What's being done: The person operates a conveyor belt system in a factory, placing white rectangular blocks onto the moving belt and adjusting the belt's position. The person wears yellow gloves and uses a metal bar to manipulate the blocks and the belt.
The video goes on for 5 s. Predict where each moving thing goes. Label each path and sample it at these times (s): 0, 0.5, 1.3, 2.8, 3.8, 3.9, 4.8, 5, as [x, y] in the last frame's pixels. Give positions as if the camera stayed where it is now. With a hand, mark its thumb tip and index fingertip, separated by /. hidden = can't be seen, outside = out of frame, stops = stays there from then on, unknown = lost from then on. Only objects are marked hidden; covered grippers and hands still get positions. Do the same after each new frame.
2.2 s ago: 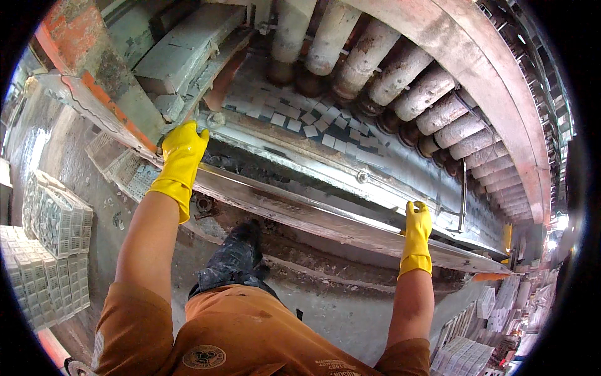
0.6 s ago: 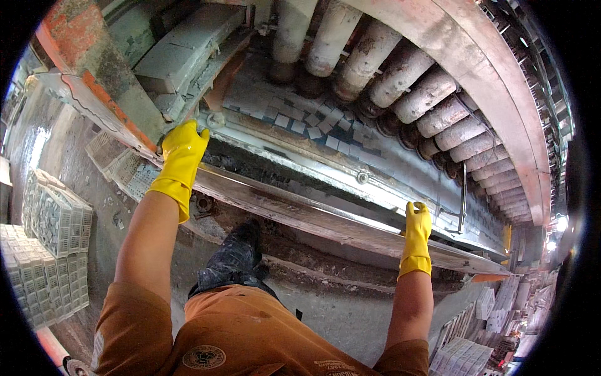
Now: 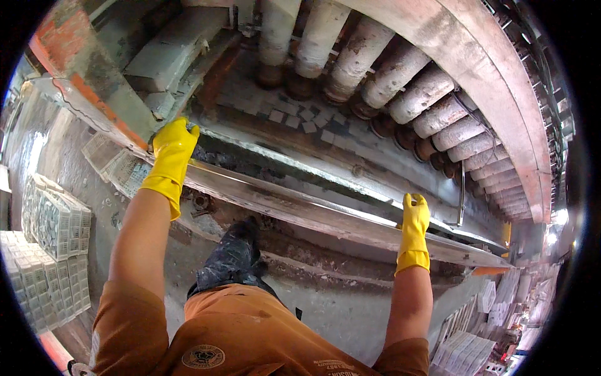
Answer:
small white square tile: hidden hidden hidden hidden [232, 83] [227, 82] [210, 167] [173, 205]
left hand: [196, 127]/[183, 122] [196, 121]/[185, 117] [206, 105]/[193, 103] [231, 85]/[230, 78] [227, 81]/[225, 74] [223, 81]/[221, 74] [188, 160]/[203, 158] [155, 203]/[169, 197]
right hand: [407, 194]/[413, 195] [408, 184]/[413, 186] [410, 167]/[418, 167] [385, 216]/[388, 211] [372, 254]/[377, 248] [372, 255]/[377, 249] [377, 245]/[381, 244] [383, 229]/[386, 231]

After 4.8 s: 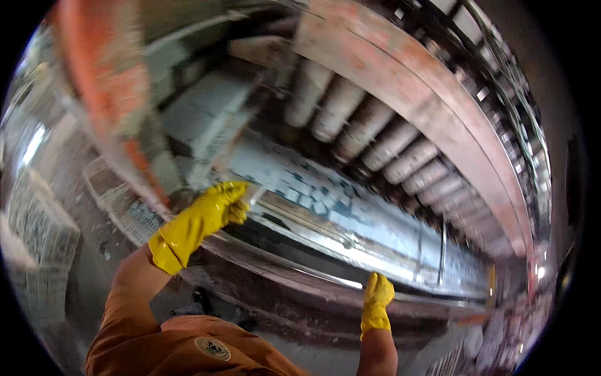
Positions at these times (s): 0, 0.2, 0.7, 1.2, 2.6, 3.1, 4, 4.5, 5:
small white square tile: [253, 196] [210, 222] [143, 277] hidden hidden hidden hidden hidden hidden
left hand: [236, 186]/[246, 188] [195, 217]/[205, 216] [138, 269]/[141, 267] [161, 207]/[163, 199] [255, 152]/[242, 149] [251, 160]/[239, 155] [241, 173]/[229, 165] [236, 181]/[223, 171] [233, 185]/[220, 174]
right hand: [372, 274]/[374, 275] [377, 261]/[379, 265] [377, 244]/[383, 242] [377, 241]/[383, 242] [405, 223]/[412, 227] [403, 235]/[410, 241] [400, 251]/[407, 255] [398, 261]/[404, 264] [397, 266]/[403, 269]

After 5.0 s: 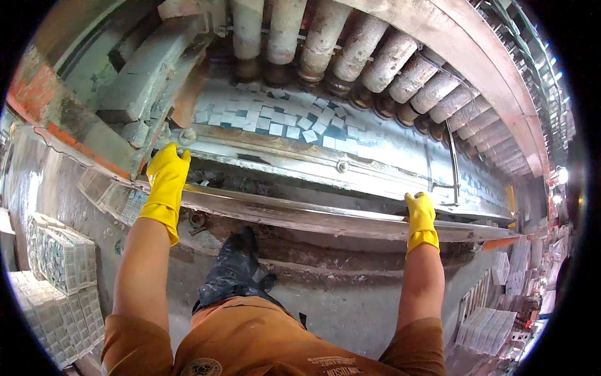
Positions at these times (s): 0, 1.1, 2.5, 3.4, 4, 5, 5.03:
left hand: [186, 152]/[172, 146] [186, 142]/[173, 137] [193, 116]/[181, 114] [197, 104]/[185, 104] [191, 125]/[179, 123] [188, 141]/[174, 137] [187, 142]/[174, 138]
right hand: [408, 195]/[416, 198] [410, 181]/[418, 182] [408, 153]/[417, 158] [407, 140]/[416, 144] [410, 160]/[419, 164] [424, 179]/[434, 187] [424, 181]/[432, 189]

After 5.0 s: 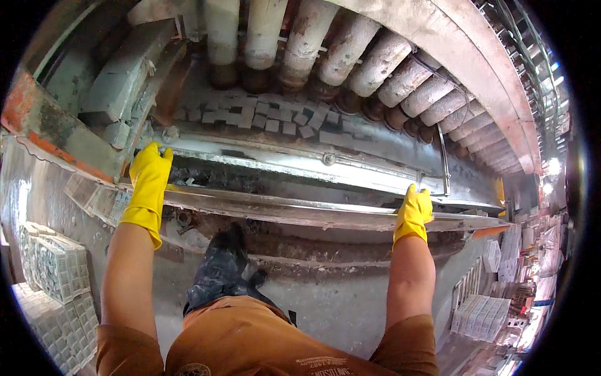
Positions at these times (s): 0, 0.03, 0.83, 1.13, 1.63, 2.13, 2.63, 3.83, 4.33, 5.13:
left hand: [169, 150]/[156, 145] [168, 151]/[155, 146] [166, 165]/[153, 159] [166, 166]/[154, 161] [165, 156]/[153, 151] [166, 149]/[154, 144] [168, 139]/[157, 135] [178, 109]/[165, 109] [174, 119]/[162, 117] [170, 138]/[158, 134]
right hand: [413, 184]/[422, 191] [413, 185]/[421, 193] [406, 203]/[413, 208] [406, 204]/[413, 210] [407, 194]/[413, 202] [407, 187]/[411, 195] [407, 178]/[413, 185] [405, 148]/[414, 158] [407, 160]/[414, 168] [407, 176]/[413, 185]

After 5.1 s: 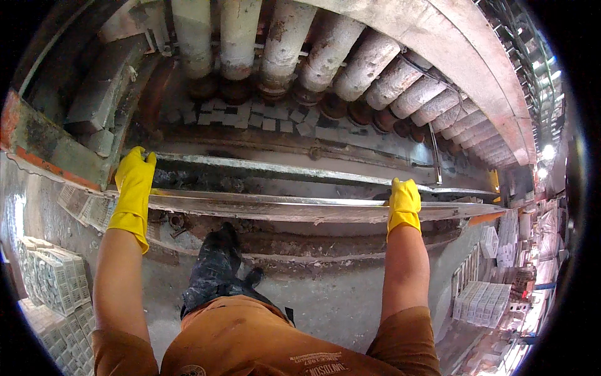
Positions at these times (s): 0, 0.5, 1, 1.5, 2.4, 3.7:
left hand: [152, 155]/[140, 151] [150, 166]/[138, 161] [149, 176]/[137, 171] [149, 182]/[137, 176] [150, 165]/[138, 160] [154, 134]/[142, 132]
right hand: [397, 179]/[404, 187] [397, 190]/[403, 197] [396, 199]/[403, 205] [396, 206]/[404, 211] [397, 191]/[404, 196] [395, 163]/[403, 171]

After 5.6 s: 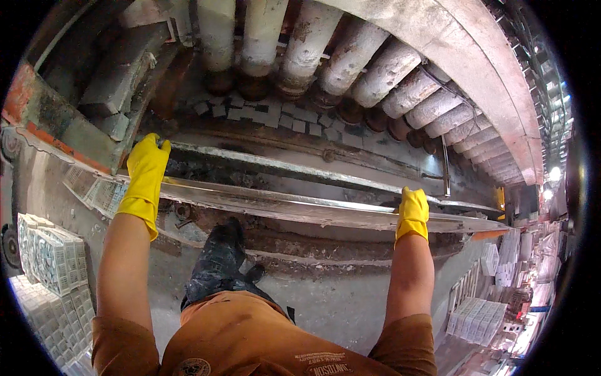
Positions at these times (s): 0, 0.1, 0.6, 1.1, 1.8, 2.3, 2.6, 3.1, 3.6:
left hand: [166, 142]/[154, 138] [166, 144]/[153, 139] [162, 157]/[149, 151] [161, 167]/[147, 160] [159, 181]/[146, 175] [160, 162]/[148, 156] [162, 154]/[149, 149] [163, 151]/[150, 145] [168, 131]/[155, 126]
right hand: [405, 189]/[411, 195] [405, 190]/[411, 196] [405, 201]/[410, 208] [403, 210]/[410, 216] [402, 223]/[409, 228] [404, 206]/[411, 213] [405, 200]/[410, 207] [405, 197]/[410, 203] [406, 179]/[412, 187]

